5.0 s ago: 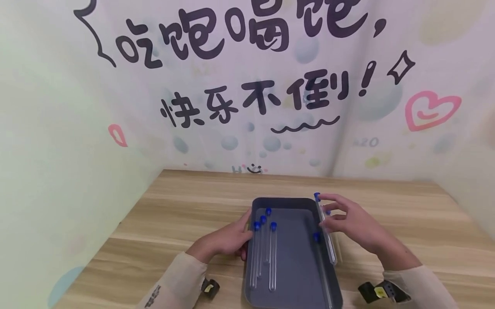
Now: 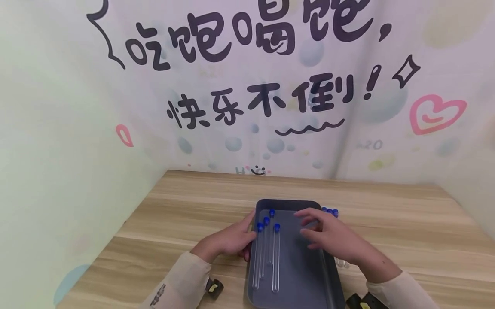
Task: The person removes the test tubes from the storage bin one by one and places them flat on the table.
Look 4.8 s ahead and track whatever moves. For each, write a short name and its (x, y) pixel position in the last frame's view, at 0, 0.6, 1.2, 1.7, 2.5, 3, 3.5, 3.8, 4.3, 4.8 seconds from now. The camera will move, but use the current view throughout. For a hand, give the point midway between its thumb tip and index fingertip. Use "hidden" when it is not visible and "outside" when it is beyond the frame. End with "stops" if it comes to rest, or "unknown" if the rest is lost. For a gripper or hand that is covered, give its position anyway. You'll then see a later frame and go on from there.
clear test tube with blue cap: (276, 258) (276, 258) (276, 258) (276, 258) (277, 259) (277, 260) (275, 257) (276, 252) (280, 241) (283, 236)
right hand: (296, 222) (277, 216) (275, 225) (276, 228) (274, 228) (273, 228) (273, 224) (274, 221) (278, 214) (281, 212)

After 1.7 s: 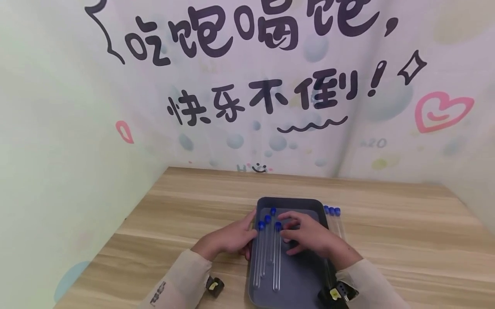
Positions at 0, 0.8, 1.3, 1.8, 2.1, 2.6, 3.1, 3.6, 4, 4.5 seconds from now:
clear test tube with blue cap: (277, 257) (278, 258) (278, 259) (276, 256) (277, 251) (282, 240) (285, 235) (290, 230) (294, 230) (298, 228)
right hand: (278, 227) (276, 227) (274, 227) (275, 223) (275, 220) (279, 212) (283, 211) (290, 207) (291, 206) (295, 204)

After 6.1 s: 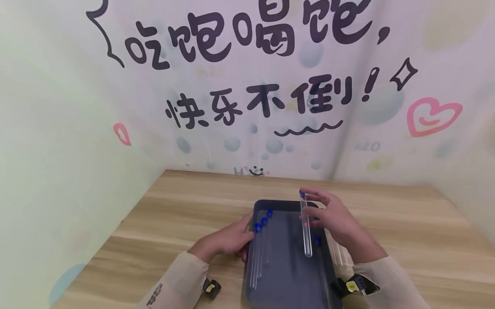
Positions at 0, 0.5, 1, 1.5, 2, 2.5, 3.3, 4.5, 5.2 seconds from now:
clear test tube with blue cap: (306, 223) (323, 230) (338, 232) (342, 233) (345, 234) (346, 234) (345, 237) (345, 239) (349, 240)
right hand: (303, 198) (318, 205) (330, 209) (335, 210) (337, 214) (338, 218) (338, 221) (337, 223) (337, 215)

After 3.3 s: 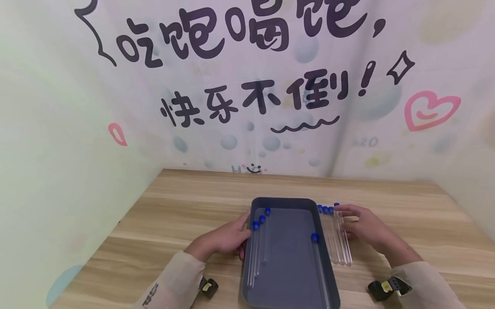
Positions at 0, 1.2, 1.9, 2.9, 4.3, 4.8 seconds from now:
right hand: (335, 217) (335, 220) (334, 212) (324, 206) (293, 203) (274, 202)

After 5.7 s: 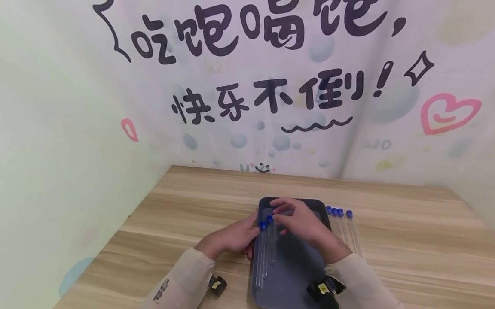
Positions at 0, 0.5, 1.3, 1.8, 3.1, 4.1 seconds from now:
right hand: (271, 210) (272, 216) (273, 220) (272, 220) (272, 219) (268, 230)

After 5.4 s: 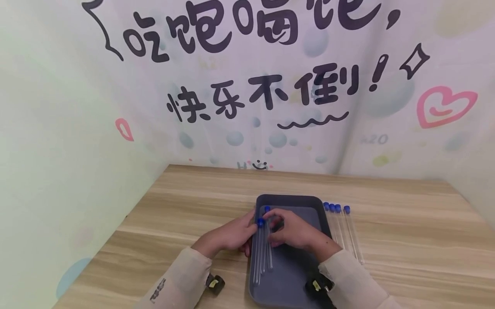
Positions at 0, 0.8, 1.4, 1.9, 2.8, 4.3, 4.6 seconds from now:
clear test tube with blue cap: (269, 238) (270, 233) (269, 230) (267, 227) (273, 224) (278, 211) (279, 207)
right hand: (265, 228) (266, 221) (266, 218) (268, 215) (272, 212) (276, 197) (277, 193)

